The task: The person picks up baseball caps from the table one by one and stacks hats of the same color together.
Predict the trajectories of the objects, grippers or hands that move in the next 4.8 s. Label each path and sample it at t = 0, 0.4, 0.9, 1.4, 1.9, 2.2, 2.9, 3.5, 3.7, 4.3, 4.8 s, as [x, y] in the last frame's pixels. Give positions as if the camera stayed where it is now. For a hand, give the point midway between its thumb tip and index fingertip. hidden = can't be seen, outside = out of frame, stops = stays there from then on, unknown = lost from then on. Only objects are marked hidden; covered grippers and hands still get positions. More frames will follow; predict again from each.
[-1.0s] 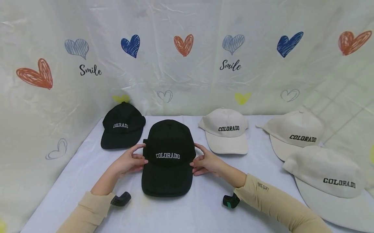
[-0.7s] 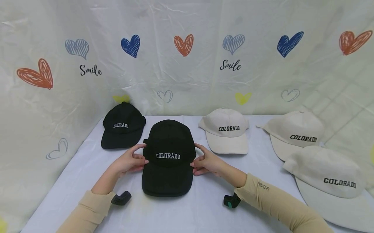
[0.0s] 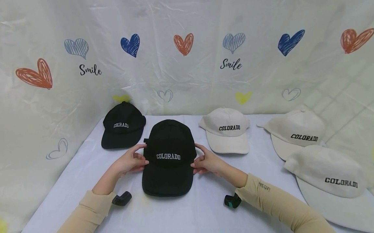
left hand: [152, 154] [151, 154] [152, 154] [151, 154] [148, 148] [143, 139] [123, 121] [119, 126] [111, 128] [105, 130] [107, 132]
right hand: [198, 155] [198, 155] [198, 155] [198, 154] [202, 148] [201, 140] [167, 124] [132, 125] [128, 126] [135, 130] [139, 132]

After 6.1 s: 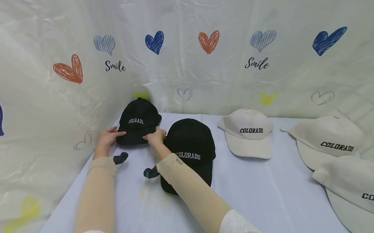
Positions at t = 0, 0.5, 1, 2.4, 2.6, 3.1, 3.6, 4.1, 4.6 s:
black Colorado baseball cap: [138, 121] [136, 120] [135, 116] [142, 109] [144, 108] [154, 105] [162, 104] [173, 104] [182, 105]
left hand: [125, 129] [123, 127] [121, 123] [120, 117] [123, 115] [131, 112] [139, 112] [148, 111] [157, 110]
right hand: [155, 132] [154, 129] [155, 124] [164, 118] [167, 117] [177, 115] [186, 115] [198, 115] [208, 118]

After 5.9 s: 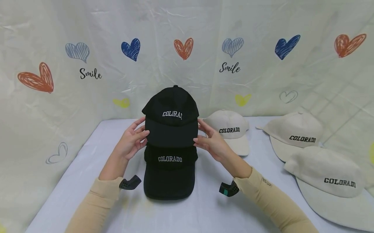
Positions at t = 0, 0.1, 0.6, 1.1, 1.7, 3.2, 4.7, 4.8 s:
black Colorado baseball cap: [171, 116] [172, 118] [174, 121] [173, 124] [172, 127] [171, 136] [170, 142] [170, 143]
left hand: [152, 123] [152, 124] [155, 127] [153, 130] [152, 133] [151, 144] [150, 149] [150, 150]
right hand: [202, 128] [203, 129] [204, 134] [202, 135] [201, 139] [200, 147] [199, 151] [199, 151]

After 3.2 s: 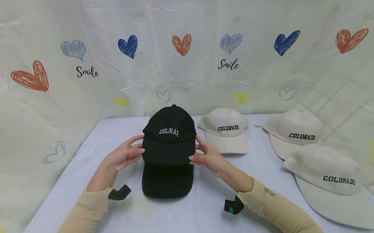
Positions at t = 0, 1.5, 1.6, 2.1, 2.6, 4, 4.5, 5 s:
black Colorado baseball cap: [169, 135] [168, 141] [168, 141] [168, 144] [168, 147] [169, 154] [168, 157] [168, 158]
left hand: [149, 143] [148, 148] [148, 148] [147, 151] [148, 154] [149, 159] [149, 162] [148, 165]
right hand: [198, 146] [197, 149] [197, 149] [198, 153] [198, 156] [199, 163] [198, 166] [197, 168]

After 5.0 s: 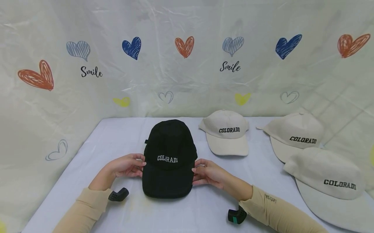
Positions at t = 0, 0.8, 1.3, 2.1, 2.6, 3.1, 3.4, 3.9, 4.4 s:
left hand: [150, 165] [150, 159] [149, 163] [149, 162] [146, 153] [172, 147] [199, 145] [221, 140] [221, 136]
right hand: [198, 169] [198, 167] [198, 167] [198, 168] [206, 165] [220, 155] [237, 143] [253, 135] [258, 134]

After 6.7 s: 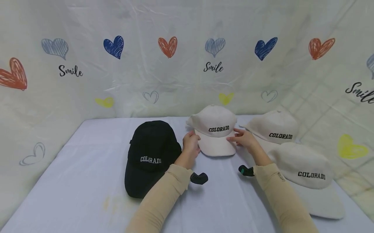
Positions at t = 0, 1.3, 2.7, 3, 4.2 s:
white Colorado baseball cap: [214, 130] [218, 135] [221, 152] [222, 153] [223, 160]
left hand: [201, 135] [203, 141] [207, 158] [207, 160] [207, 166]
right hand: [236, 134] [242, 138] [247, 155] [248, 156] [250, 162]

